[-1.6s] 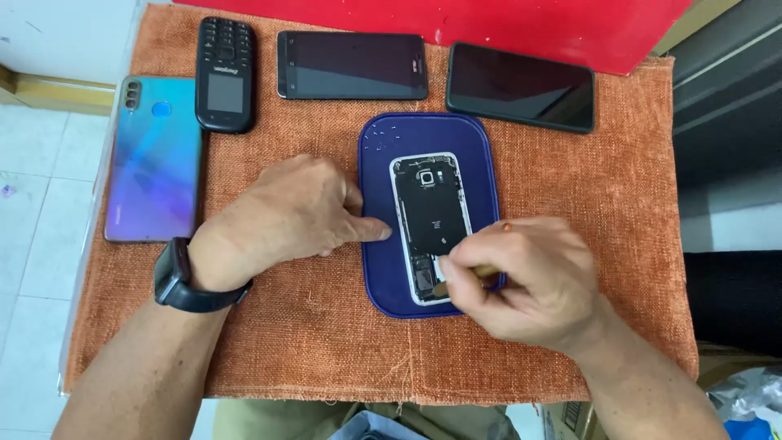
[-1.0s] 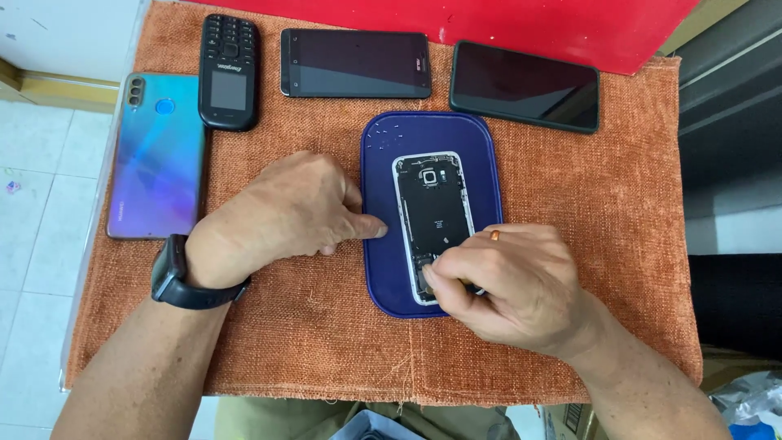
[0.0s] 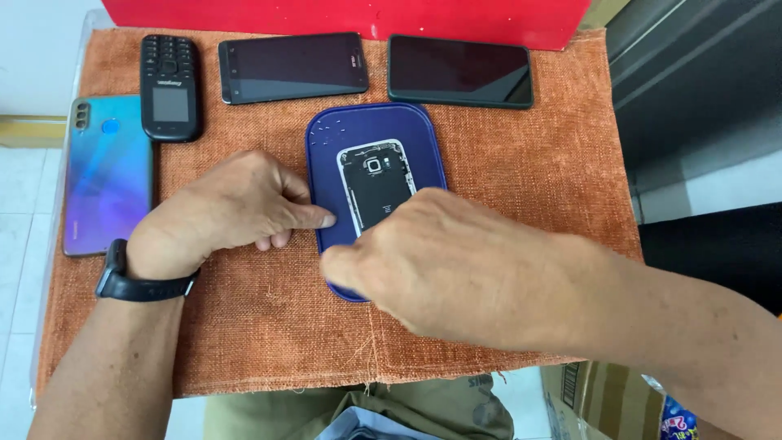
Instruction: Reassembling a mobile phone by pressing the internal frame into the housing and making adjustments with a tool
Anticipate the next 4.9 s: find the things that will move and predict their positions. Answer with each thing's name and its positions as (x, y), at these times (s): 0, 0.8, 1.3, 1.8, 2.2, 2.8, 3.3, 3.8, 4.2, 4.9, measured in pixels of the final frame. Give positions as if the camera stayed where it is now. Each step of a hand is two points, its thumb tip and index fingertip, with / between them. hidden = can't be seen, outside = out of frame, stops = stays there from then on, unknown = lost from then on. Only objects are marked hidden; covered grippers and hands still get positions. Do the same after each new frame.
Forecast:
left hand: (334, 222)/(306, 239) (333, 221)/(300, 235) (334, 221)/(299, 235) (322, 220)/(273, 243) (330, 216)/(299, 228) (335, 220)/(297, 235) (332, 219)/(292, 239) (333, 219)/(292, 236) (333, 220)/(297, 235) (335, 221)/(304, 233)
right hand: (395, 255)/(398, 290) (354, 257)/(391, 288) (363, 262)/(311, 242) (339, 276)/(310, 252) (338, 269)/(334, 261) (357, 278)/(335, 260) (345, 260)/(332, 237) (353, 256)/(304, 240) (350, 270)/(297, 245) (357, 275)/(303, 266)

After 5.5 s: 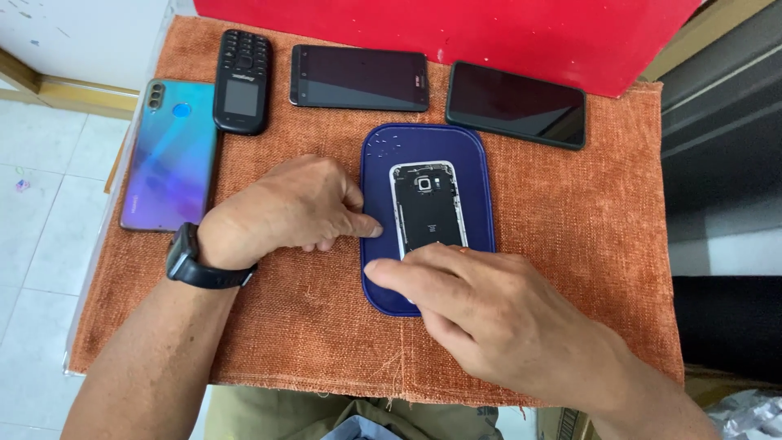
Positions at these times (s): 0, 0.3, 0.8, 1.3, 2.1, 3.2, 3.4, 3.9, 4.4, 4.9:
left hand: (383, 231)/(343, 245) (378, 234)/(347, 244) (378, 231)/(346, 245) (406, 225)/(350, 228) stops
right hand: (426, 289)/(377, 268) (425, 293)/(384, 266) (414, 270)/(393, 240) (419, 287)/(380, 256) (416, 283)/(376, 268) (403, 293)/(368, 280) (416, 303)/(367, 290) (407, 271)/(393, 262) (417, 311)/(372, 301) (416, 281)/(389, 267)

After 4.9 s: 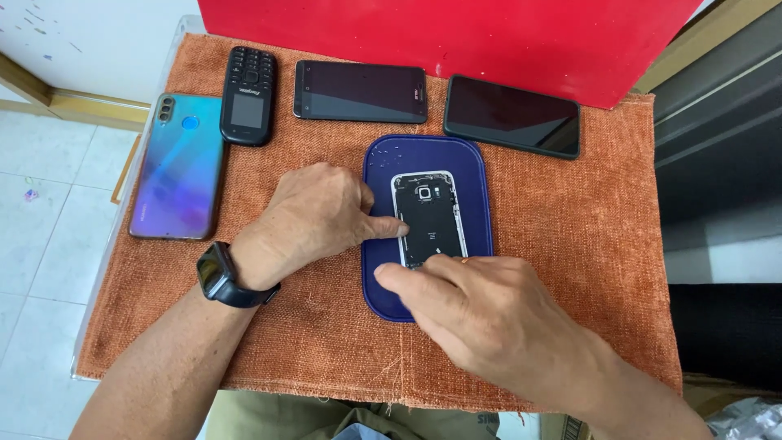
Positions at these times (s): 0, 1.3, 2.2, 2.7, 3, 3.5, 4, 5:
left hand: (406, 229)/(351, 233) (406, 231)/(343, 236) (406, 234)/(342, 254) (387, 217)/(343, 253) (394, 234)/(342, 243) (408, 233)/(347, 262) (410, 234)/(343, 247) (411, 242)/(349, 249)
right hand: (415, 285)/(389, 271) (427, 298)/(381, 277) (407, 287)/(400, 273) (422, 298)/(379, 292) (412, 277)/(409, 268) (427, 294)/(390, 286) (408, 278)/(402, 266) (429, 300)/(386, 298)

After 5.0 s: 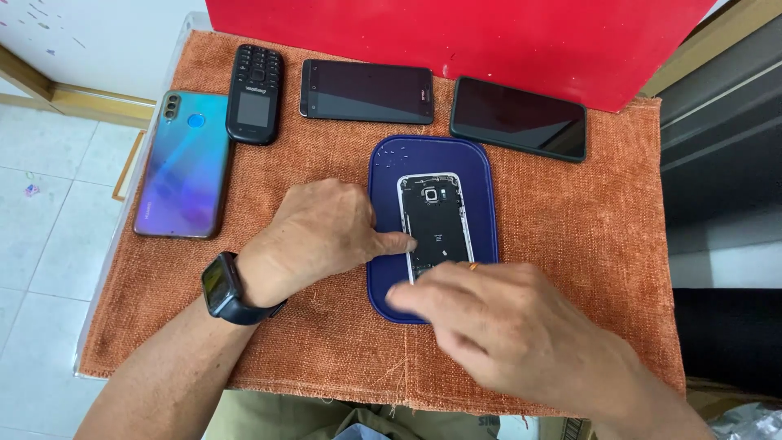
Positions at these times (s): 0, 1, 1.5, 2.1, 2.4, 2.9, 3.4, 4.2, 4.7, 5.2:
right hand: (436, 300)/(394, 298) (423, 297)/(404, 278) (419, 285)/(411, 270) (417, 289)/(409, 273) (420, 285)/(403, 268) (414, 283)/(403, 275) (434, 300)/(389, 286) (419, 284)/(412, 272) (438, 306)/(391, 298) (418, 287)/(411, 277)

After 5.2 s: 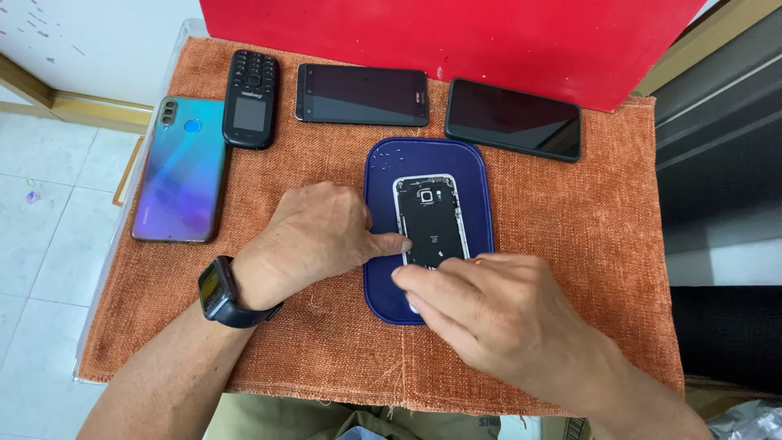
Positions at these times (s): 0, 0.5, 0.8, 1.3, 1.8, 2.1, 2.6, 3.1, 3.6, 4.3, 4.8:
right hand: (412, 287)/(404, 278) (430, 304)/(386, 295) (418, 296)/(392, 290) (426, 302)/(381, 293) (419, 306)/(382, 298) (423, 312)/(381, 301) (411, 293)/(407, 283) (419, 308)/(387, 295) (405, 289)/(417, 274) (439, 270)/(395, 243) (424, 298)/(387, 285)

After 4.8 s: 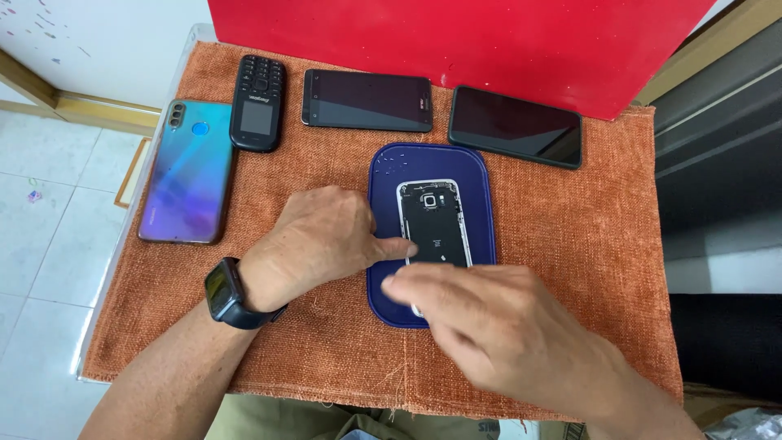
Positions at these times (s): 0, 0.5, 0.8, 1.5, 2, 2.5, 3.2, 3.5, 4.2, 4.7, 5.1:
right hand: (429, 300)/(393, 286) (423, 285)/(414, 268) (433, 298)/(396, 287) (431, 314)/(390, 299) (421, 294)/(402, 279) (421, 280)/(413, 270) (427, 313)/(390, 301) (419, 324)/(383, 317) (423, 313)/(386, 303) (422, 295)/(407, 259) (428, 292)/(440, 305)

